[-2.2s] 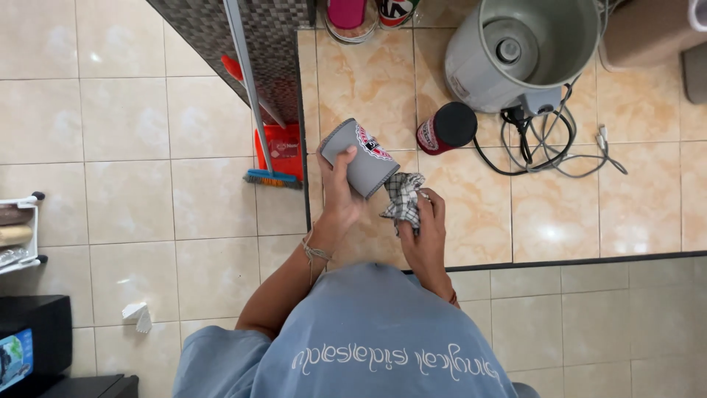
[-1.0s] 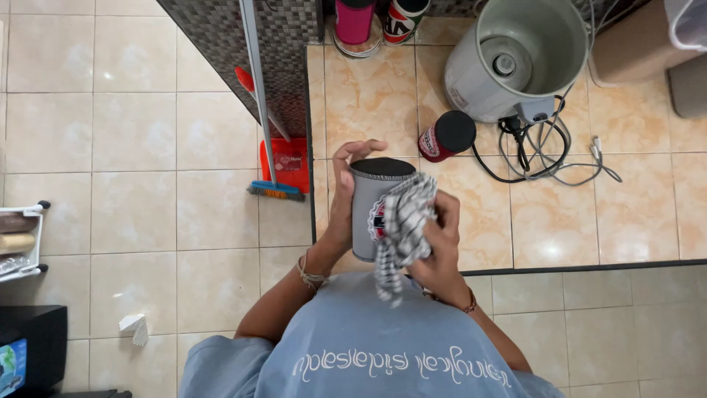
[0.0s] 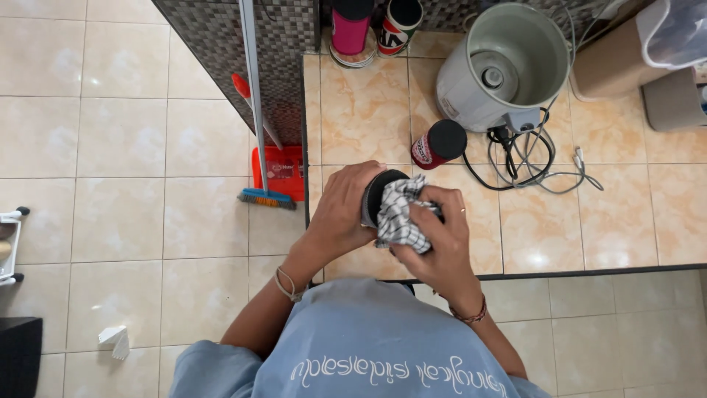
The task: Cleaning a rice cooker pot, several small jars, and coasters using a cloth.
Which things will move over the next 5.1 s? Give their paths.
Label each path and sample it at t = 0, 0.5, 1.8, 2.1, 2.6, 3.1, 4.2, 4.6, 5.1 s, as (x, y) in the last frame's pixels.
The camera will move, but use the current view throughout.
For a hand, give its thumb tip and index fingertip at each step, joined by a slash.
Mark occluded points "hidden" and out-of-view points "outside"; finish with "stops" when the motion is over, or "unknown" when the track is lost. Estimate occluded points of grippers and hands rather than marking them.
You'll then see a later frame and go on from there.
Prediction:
gray can holder with black base: (379, 199) (370, 193) (344, 187) (347, 194) (352, 182) (381, 119) stops
maroon can holder with black base: (439, 145) (439, 145) (439, 145) (439, 145) (439, 145) (439, 145) (417, 185) (415, 202) (415, 201)
black and white checkered cloth: (404, 214) (396, 226) (398, 193) (370, 257) (440, 270) (472, 247) (448, 220) (410, 269) (420, 269)
left hand: (387, 227)/(380, 167) (383, 213)/(368, 164) (329, 202)/(341, 148) (361, 224)/(338, 148) (355, 199)/(338, 144) (399, 153)/(359, 113) (416, 181)/(390, 144) (431, 216)/(394, 162) (429, 224)/(398, 151)
right hand: (398, 240)/(409, 209) (394, 246)/(399, 212) (364, 221)/(379, 201) (374, 253)/(366, 234) (451, 251)/(414, 225) (492, 251)/(477, 221) (440, 231)/(444, 213) (422, 249)/(415, 229) (415, 246)/(410, 228)

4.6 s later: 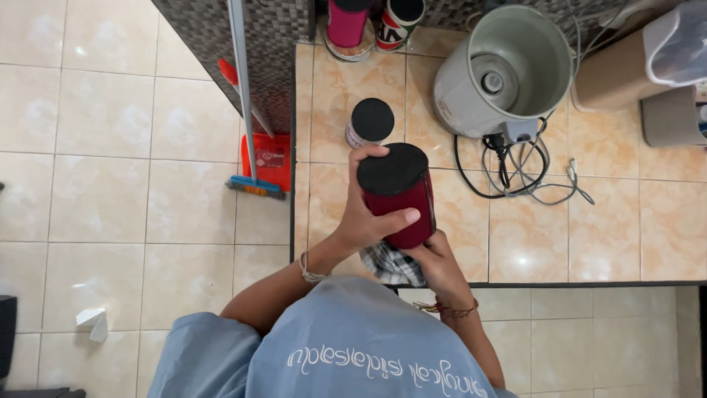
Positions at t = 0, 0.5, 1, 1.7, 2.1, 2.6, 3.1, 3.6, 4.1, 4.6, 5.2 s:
maroon can holder with black base: (398, 195) (397, 193) (368, 176) (420, 192) (417, 187) (412, 181) (435, 157) stops
pink can holder with black base: (348, 20) (348, 20) (348, 20) (348, 20) (348, 20) (348, 20) (348, 20) (348, 20) outside outside (428, 117)
black and white checkered cloth: (391, 263) (401, 263) (410, 263) (466, 162) (443, 219) (420, 237) (464, 188) (477, 174) (489, 165) (494, 163) (479, 167)
left hand: (413, 210)/(380, 152) (410, 217)/(384, 141) (355, 171)/(375, 135) (440, 227)/(406, 161) (420, 207)/(405, 153) (401, 211)/(378, 135) (431, 173)/(398, 138) (444, 185)/(420, 131) outside outside (439, 136)/(411, 73)
right hand: (404, 244)/(399, 223) (398, 240)/(393, 222) (425, 248)/(401, 248) (463, 172)/(456, 150) (446, 236)/(445, 209) (429, 219)/(419, 202) (471, 183)/(479, 167) (490, 169)/(495, 156) (503, 161)/(508, 148) (507, 159)/(511, 146) (491, 178)/(502, 149)

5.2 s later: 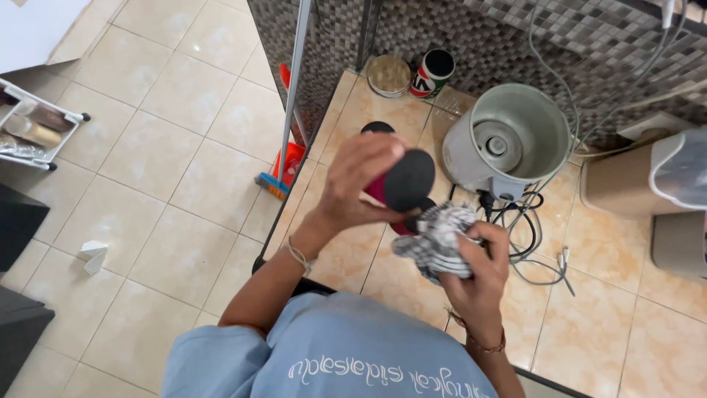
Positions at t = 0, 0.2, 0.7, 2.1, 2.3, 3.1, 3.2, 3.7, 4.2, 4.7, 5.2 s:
pink can holder with black base: (398, 180) (375, 225) (370, 249) (319, 219) (316, 224) (340, 232) (338, 232) (370, 259) (321, 191) (349, 209) (353, 222)
black and white checkered cloth: (440, 240) (409, 239) (402, 257) (374, 230) (367, 236) (368, 268) (368, 272) (418, 251) (380, 292) (464, 273) (499, 260)
left hand: (408, 201)/(388, 141) (403, 238)/(394, 205) (396, 259)/(380, 221) (320, 214)/(315, 177) (316, 228)/(291, 176) (360, 243)/(315, 169) (355, 221)/(314, 164) (377, 275)/(382, 196) (339, 202)/(297, 159) (361, 215)/(334, 178) (432, 97)/(422, 53)
right hand: (449, 254)/(462, 230) (412, 250)/(416, 221) (421, 280)/(414, 252) (366, 248)/(374, 229) (360, 255)/(360, 234) (374, 250)/(369, 238) (366, 265)/(361, 246) (416, 259)/(422, 233) (399, 303)/(384, 274) (472, 273)/(481, 250) (510, 260)/(524, 237)

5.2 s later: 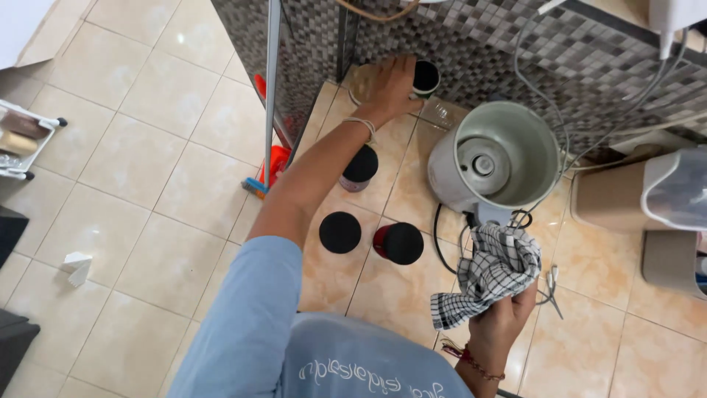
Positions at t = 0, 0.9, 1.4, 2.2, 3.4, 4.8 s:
green can holder with logo: (418, 82) (276, 239) (251, 321) (268, 273) (309, 311) (220, 232)
black and white checkered cloth: (489, 272) (460, 273) (326, 311) (381, 293) (422, 311) (348, 318)
left hand: (422, 103)/(412, 59) (253, 187)/(298, 157) (286, 249)/(305, 211) (309, 233)/(311, 183) (359, 276)/(319, 238) (254, 225)/(204, 199)
right hand: (500, 272)/(514, 248) (467, 271)/(481, 243) (333, 293)/(331, 268) (398, 292)/(393, 257) (433, 321)/(430, 298) (364, 337)/(348, 315)

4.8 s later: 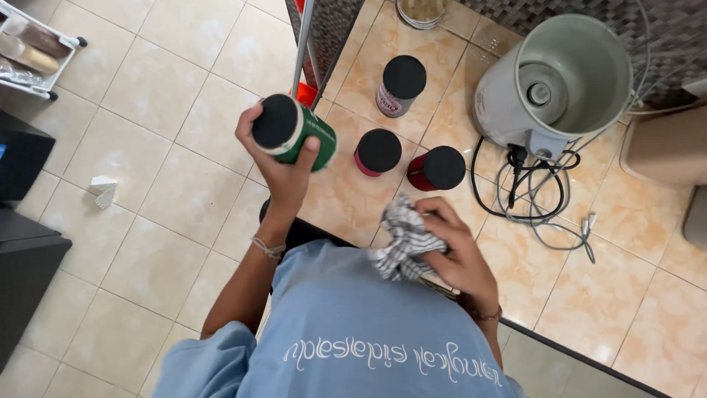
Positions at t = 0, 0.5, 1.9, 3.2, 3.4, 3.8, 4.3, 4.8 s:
green can holder with logo: (294, 133) (361, 140) (358, 129) stops
black and white checkered cloth: (405, 239) (449, 241) (433, 204) (416, 243) (415, 250) (348, 217) (310, 173) (302, 201)
stack of round woven coasters: (421, 11) (421, 11) outside (342, 167) (341, 165) (292, 146) stops
round woven coaster with black underside: hidden hidden hidden hidden hidden (333, 175) (295, 171) (302, 173)
left hand: (313, 139)/(260, 107) (373, 153)/(355, 118) (434, 22)/(396, 8) (356, 189)/(330, 154) (350, 181)/(332, 154) (326, 185)/(349, 165) (260, 167)/(322, 141) (248, 150)/(329, 143)
right hand: (420, 258)/(406, 236) (461, 249)/(458, 221) (440, 215)/(439, 188) (422, 251)/(423, 231) (421, 255)/(423, 237) (363, 215)/(369, 196) (303, 185)/(305, 161) (293, 213)/(296, 195)

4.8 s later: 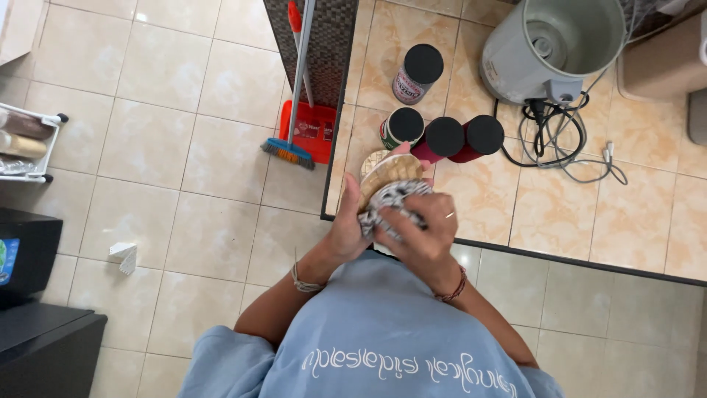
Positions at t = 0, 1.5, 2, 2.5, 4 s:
black and white checkered cloth: (392, 207) (405, 204) (396, 183) (432, 166) (502, 209)
round woven coaster with black underside: (392, 180) (378, 158) (405, 158) (405, 162) (502, 175)
left hand: (343, 171)/(405, 145) (363, 150)/(359, 136) (361, 161)/(399, 126) (364, 156)/(401, 117) (397, 181)/(381, 163)
right hand: (381, 220)/(389, 203) (392, 192)/(402, 168) (394, 194)/(394, 164) (417, 179)/(425, 152) (491, 207)/(509, 196)

